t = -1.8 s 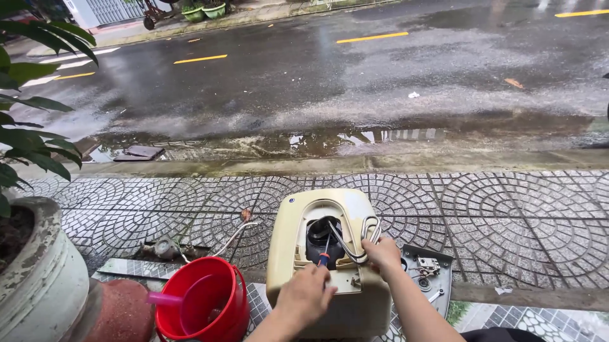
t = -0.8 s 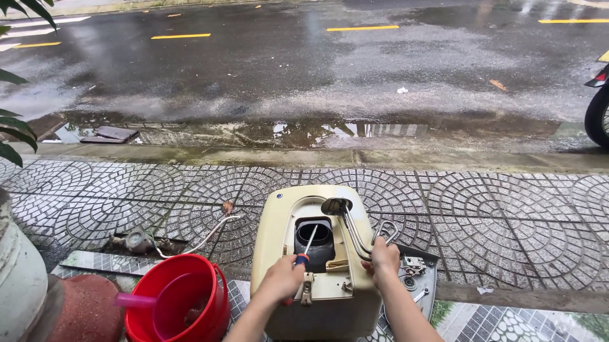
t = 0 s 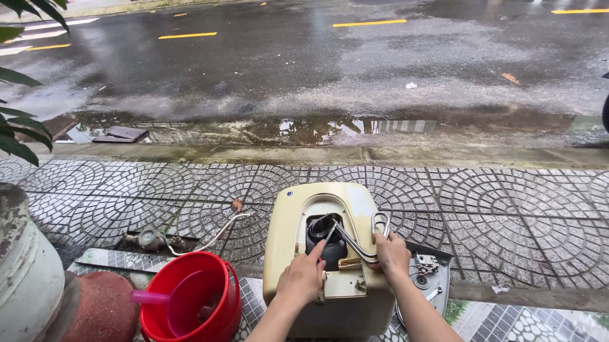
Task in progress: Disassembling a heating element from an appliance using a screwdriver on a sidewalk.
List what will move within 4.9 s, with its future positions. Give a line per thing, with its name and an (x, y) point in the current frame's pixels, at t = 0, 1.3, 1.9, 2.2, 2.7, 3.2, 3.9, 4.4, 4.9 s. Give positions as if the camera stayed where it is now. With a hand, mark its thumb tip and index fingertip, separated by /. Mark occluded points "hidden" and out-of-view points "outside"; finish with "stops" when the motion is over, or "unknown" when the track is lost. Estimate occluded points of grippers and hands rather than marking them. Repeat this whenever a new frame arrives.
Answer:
screwdriver with blue and orange handle: (319, 252) (310, 251) (273, 276) (341, 233) (342, 232) (326, 232) (313, 224) (326, 229) (329, 227)
metal screwdriver shaft: (329, 235) (329, 223) (361, 208) (378, 199) (367, 187) (378, 182) (328, 214) (337, 224) (355, 207)
left hand: (322, 262)/(323, 242) (321, 256)/(318, 257) (299, 260)/(291, 271) (356, 237)/(346, 239) (354, 232)/(347, 238) (340, 233)/(332, 231) (318, 232)/(313, 212) (328, 237)/(322, 224) (337, 235)/(336, 231)
right hand: (378, 232)/(378, 240) (345, 213)/(345, 205) (401, 195)/(416, 206) (420, 145)/(403, 164) (383, 150)/(375, 179) (402, 147)/(390, 175) (334, 211)/(343, 210) (360, 205)/(362, 225) (365, 212)/(357, 195)

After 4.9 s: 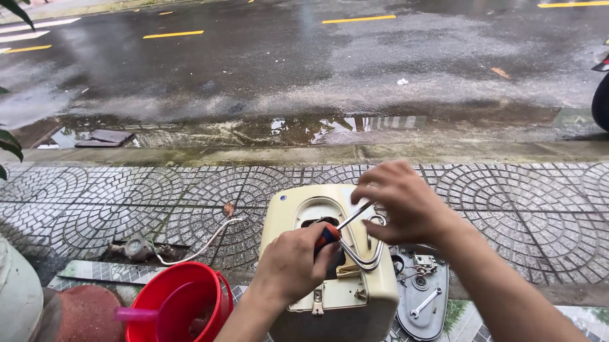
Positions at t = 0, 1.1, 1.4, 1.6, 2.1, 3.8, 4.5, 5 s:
screwdriver with blue and orange handle: (327, 237) (397, 263) (379, 263) (362, 254) (370, 281) (349, 306) (343, 281) (318, 246)
metal screwdriver shaft: (355, 215) (419, 228) (402, 244) (383, 240) (386, 269) (366, 246) (351, 250) (311, 206)
left hand: (336, 246)/(335, 241) (414, 265)/(403, 285) (391, 274)/(386, 265) (375, 270)/(367, 248) (377, 296)/(381, 252) unknown
right hand: (365, 220)/(356, 201) (441, 182)/(436, 212) (461, 167)/(459, 211) (441, 174)/(444, 213) (429, 217)/(430, 250) (378, 217)/(367, 228) (359, 231)/(346, 240) (315, 264)/(303, 250)

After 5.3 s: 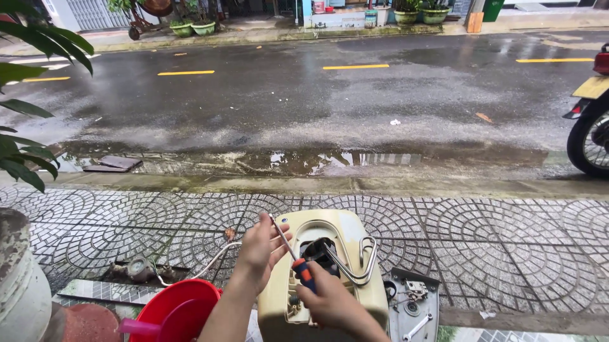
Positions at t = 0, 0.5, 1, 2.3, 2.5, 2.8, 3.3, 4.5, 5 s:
screwdriver with blue and orange handle: (304, 273) (299, 276) (296, 273) (269, 291) (269, 291) (272, 294) (280, 288) (312, 283) (290, 317)
metal screwdriver shaft: (284, 237) (268, 224) (248, 208) (231, 212) (231, 212) (234, 212) (248, 224) (320, 267) (324, 269)
left hand: (264, 215)/(282, 225) (249, 224)/(268, 238) (256, 214)/(274, 220) (235, 217)/(261, 228) (235, 218)/(260, 229) (237, 219)/(263, 229) (278, 251)/(265, 227) (307, 291)/(324, 267) (313, 288)/(325, 266)
right hand: (300, 288)/(300, 273) (299, 293)/(307, 283) (322, 295)/(310, 245) outside/(521, 188) outside/(533, 183) (584, 331)/(528, 175) (592, 298)/(537, 158) (375, 275)/(371, 261) (365, 266)/(373, 246)

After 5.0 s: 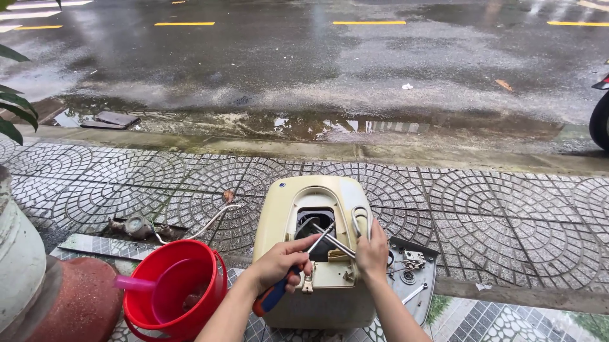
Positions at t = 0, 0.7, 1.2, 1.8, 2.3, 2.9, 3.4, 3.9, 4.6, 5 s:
screwdriver with blue and orange handle: (281, 286) (300, 239) (301, 235) (312, 235) (271, 281) (252, 279) (258, 288) (258, 283) (262, 280) (258, 276)
metal screwdriver shaft: (320, 239) (306, 231) (307, 228) (316, 229) (325, 238) (314, 236) (303, 233) (307, 228) stops
left hand: (307, 259)/(320, 236) (283, 259)/(300, 232) (291, 253)/(306, 231) (300, 252)/(311, 233) (307, 255)/(325, 240) (291, 255)/(311, 236) (289, 259)/(300, 236) (291, 254)/(304, 230) (294, 250)/(304, 233) (293, 249)/(304, 230)
right hand: (364, 237)/(374, 217) (332, 253)/(352, 220) stops

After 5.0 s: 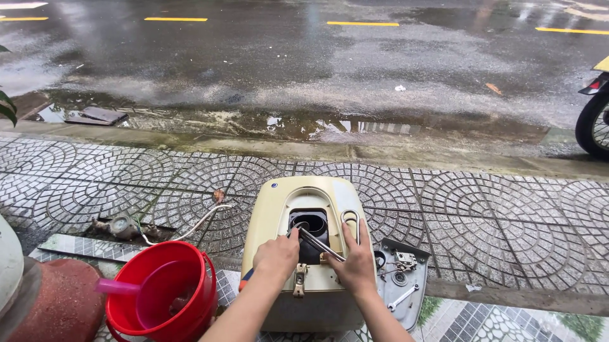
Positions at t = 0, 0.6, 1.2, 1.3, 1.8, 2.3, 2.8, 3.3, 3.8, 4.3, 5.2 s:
screwdriver with blue and orange handle: (247, 277) (263, 283) (272, 275) (272, 275) (275, 287) (273, 283) (276, 287) (269, 282) (268, 280) stops
left hand: (284, 250)/(295, 231) (291, 253)/(297, 231) (305, 250)/(303, 229) (307, 251)/(302, 228) (308, 251)/(290, 234) (290, 254)/(292, 249) (298, 251)/(297, 250) (290, 252)/(289, 246) (288, 247)/(287, 245) (285, 252)/(284, 245) (288, 253)/(288, 253)

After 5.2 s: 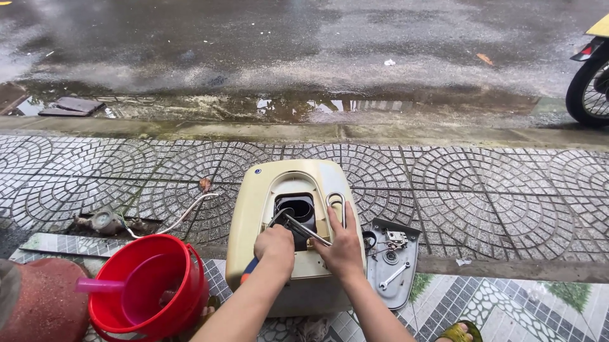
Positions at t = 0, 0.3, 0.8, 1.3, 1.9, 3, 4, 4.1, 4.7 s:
screwdriver with blue and orange handle: (250, 269) (256, 272) (275, 237) (281, 233) (286, 240) (220, 257) (278, 220) (279, 214) hidden
metal screwdriver shaft: (286, 222) (285, 226) (282, 233) (287, 229) (294, 235) hidden hidden hidden hidden
left hand: (275, 240)/(275, 240) (282, 244)/(282, 245) (260, 253)/(259, 255) (268, 244)/(266, 247) (279, 250)/(278, 254) (261, 229)/(269, 227) (261, 231)/(272, 234) (260, 227)/(271, 230) (272, 229)/(280, 231)

